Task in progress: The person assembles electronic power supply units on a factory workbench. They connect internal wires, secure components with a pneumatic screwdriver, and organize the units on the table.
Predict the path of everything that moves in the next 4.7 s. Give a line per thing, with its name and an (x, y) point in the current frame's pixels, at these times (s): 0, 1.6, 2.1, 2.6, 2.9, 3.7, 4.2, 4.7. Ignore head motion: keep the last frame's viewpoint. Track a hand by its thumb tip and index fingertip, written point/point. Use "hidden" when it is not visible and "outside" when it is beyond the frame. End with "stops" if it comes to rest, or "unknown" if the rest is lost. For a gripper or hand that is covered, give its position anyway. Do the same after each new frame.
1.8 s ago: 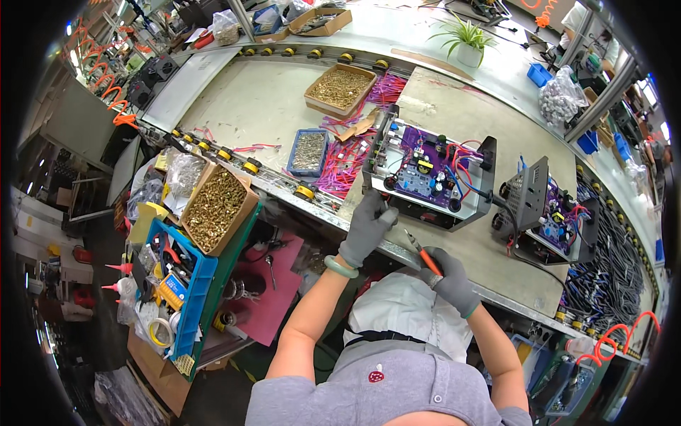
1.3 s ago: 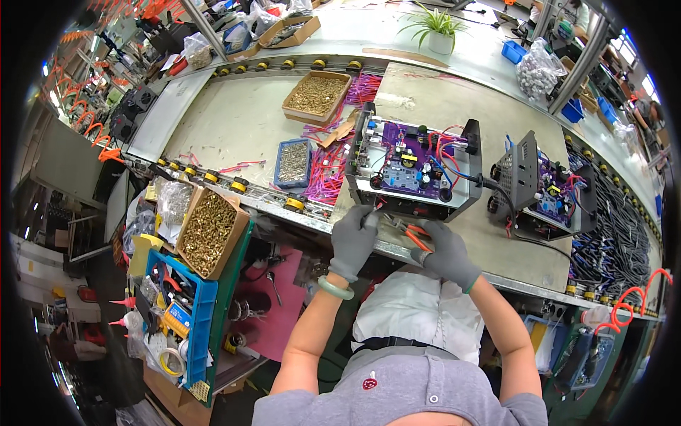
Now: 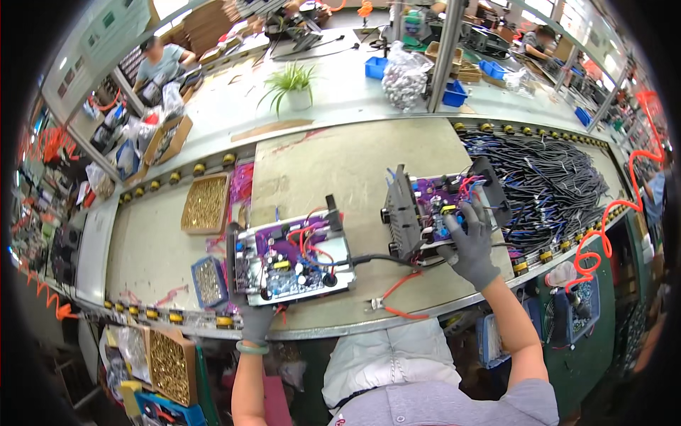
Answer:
pneumatic screwdriver with orange coiled hose: hidden hidden hidden hidden hidden (486, 268) (461, 281) (489, 311)
left hand: (273, 298)/(264, 285) (182, 359)/(173, 349) (167, 356)/(166, 353) (154, 372)/(157, 357) (156, 372)/(157, 357) (156, 360)/(159, 358) (338, 322)/(348, 326) (374, 292)/(390, 302)
right hand: (445, 240)/(454, 214) (488, 253)/(489, 236) unknown

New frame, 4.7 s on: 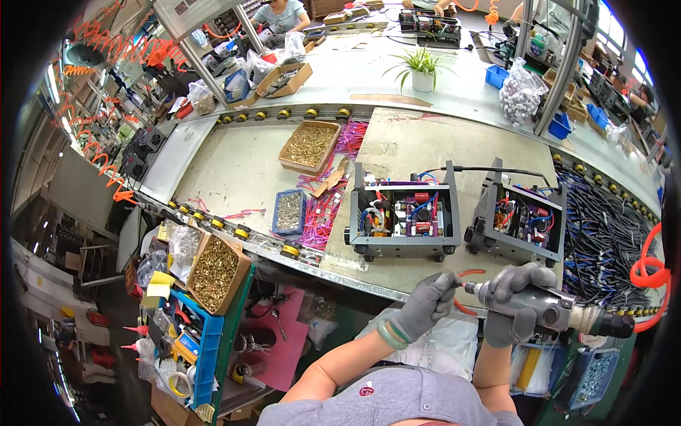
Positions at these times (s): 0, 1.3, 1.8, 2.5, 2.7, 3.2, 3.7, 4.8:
pneumatic screwdriver with orange coiled hose: (545, 308) (452, 202) (448, 198) (447, 199) (448, 199) (450, 197) (493, 159) (385, 146)
left hand: (446, 270)/(456, 285) (368, 189)/(373, 185) (395, 211)/(396, 212) (364, 226)/(366, 209) (367, 228)/(364, 213) (382, 215)/(376, 205) (382, 212)/(377, 205) (317, 200)/(323, 192)
right hand: (525, 320)/(537, 266) (460, 181)/(439, 178) (449, 183)/(435, 179) (447, 184)/(433, 180) (449, 184)/(436, 179) (449, 184)/(433, 177) (462, 157)/(458, 134) (362, 168)/(370, 152)

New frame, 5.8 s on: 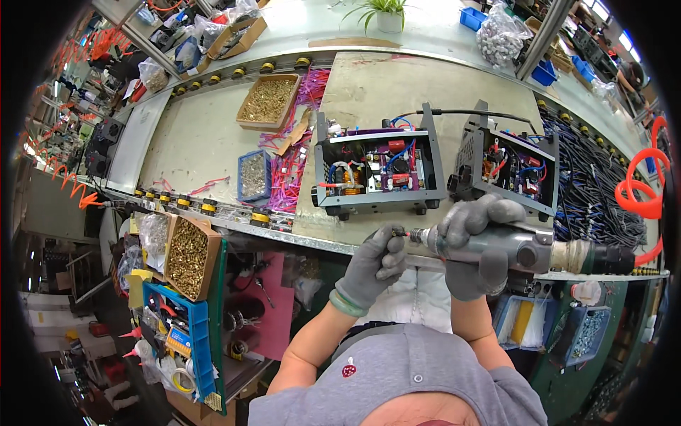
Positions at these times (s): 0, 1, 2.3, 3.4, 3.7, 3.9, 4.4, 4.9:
pneumatic screwdriver with orange coiled hose: (516, 249) (531, 243) (462, 154) (544, 237) (578, 282) (589, 289) (592, 281) (607, 282)
left hand: (382, 229)/(397, 239) (351, 175)/(347, 179) (360, 194)/(352, 195) (360, 236)/(369, 241) (459, 244)/(465, 252) (481, 237)/(488, 246) (490, 212)/(498, 229) (480, 178)/(492, 191)
right hand: (496, 261)/(499, 210) (540, 246)/(530, 185) (429, 159)/(425, 129) (524, 261)/(520, 199) (571, 282)/(568, 242) (583, 289)/(588, 251) (594, 284)/(597, 243) (611, 295)/(624, 253)

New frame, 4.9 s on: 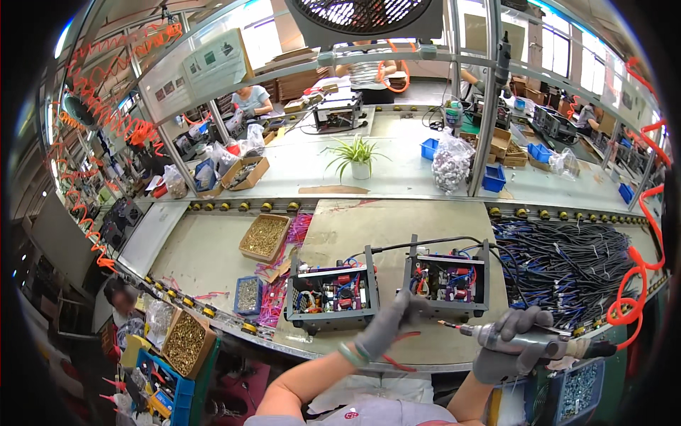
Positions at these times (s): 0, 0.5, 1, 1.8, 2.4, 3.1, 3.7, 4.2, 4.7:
pneumatic screwdriver with orange coiled hose: (530, 342) (537, 349) (527, 340) (533, 334) (541, 294) (506, 230) (474, 223) (468, 239) (458, 221)
left hand: (413, 294)/(428, 302) (446, 271)/(453, 274) (439, 280)/(440, 274) (418, 286)/(418, 280) (421, 289)/(416, 282) (427, 283)/(429, 273) (427, 282)/(428, 272) (430, 279)/(427, 272) (431, 276)/(428, 274)
right hand: (537, 350)/(547, 310) (548, 349)/(547, 316) (531, 339)/(528, 308) (532, 333)/(528, 306) (538, 290)/(534, 267) (485, 223)/(491, 220) (451, 223)/(460, 218) (441, 238)/(454, 229) (434, 228)/(447, 220)

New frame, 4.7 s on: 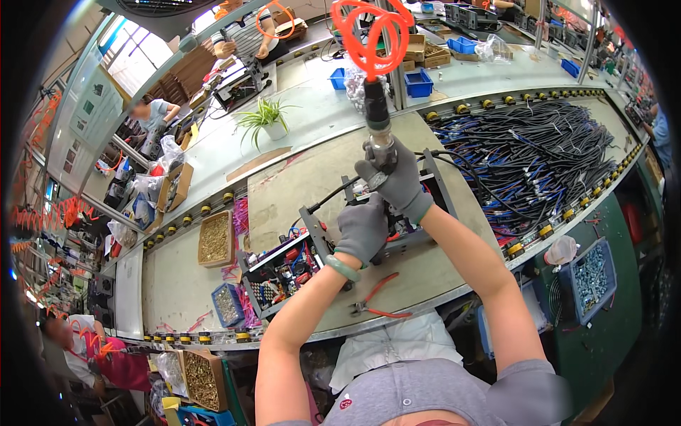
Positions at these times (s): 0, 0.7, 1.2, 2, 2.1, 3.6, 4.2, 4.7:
pneumatic screwdriver with orange coiled hose: (381, 147) (371, 157) (381, 151) (482, 268) (482, 269) (503, 282) (528, 261) (527, 247)
left hand: (381, 214)/(377, 212) (382, 220)/(378, 213) (350, 262)/(360, 250) (381, 268)/(393, 266) (381, 270)/(392, 269) (388, 277)/(405, 283) (395, 231)/(389, 226) (375, 233)/(371, 233)
right hand: (356, 166)/(367, 151) (352, 178)/(359, 161) (359, 178)/(368, 162) (465, 272)/(459, 224) (464, 274)/(458, 224) (500, 291)/(494, 231) (521, 264)/(515, 220) (517, 247)/(512, 213)

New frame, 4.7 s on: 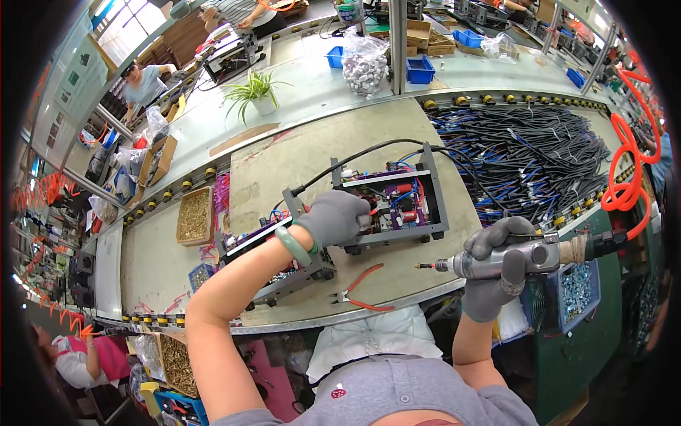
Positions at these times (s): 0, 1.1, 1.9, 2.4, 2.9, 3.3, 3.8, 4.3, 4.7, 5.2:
open power supply unit with purple circuit board: (272, 256) (272, 256) (272, 256) (275, 258) (272, 235) (231, 219) (276, 204) (298, 181) (299, 188) (299, 188)
open power supply unit with purple circuit board: (390, 203) (390, 203) (390, 203) (390, 203) (390, 201) (351, 157) (395, 153) stops
pneumatic screwdriver with orange coiled hose: (527, 257) (413, 200) (396, 184) (425, 201) (363, 197) (331, 178) (450, 184) (378, 224) (375, 305) (366, 315)
left hand: (361, 221)/(357, 221) (372, 230)/(371, 226) (379, 222)/(376, 218) (232, 251)/(211, 233) (230, 238)/(222, 214) (210, 245)/(194, 246) (306, 268)/(267, 258) (332, 212)/(302, 198) (240, 290)/(239, 286) (216, 279)/(215, 278)
right hand: (518, 257)/(514, 218) (365, 217)/(378, 193) (358, 211)/(369, 180) (419, 199)/(409, 190) (351, 187)/(349, 189) (317, 188)/(318, 181) (443, 172)/(443, 164) (346, 243)/(348, 226) (356, 314)/(348, 288) (355, 318)/(351, 298)

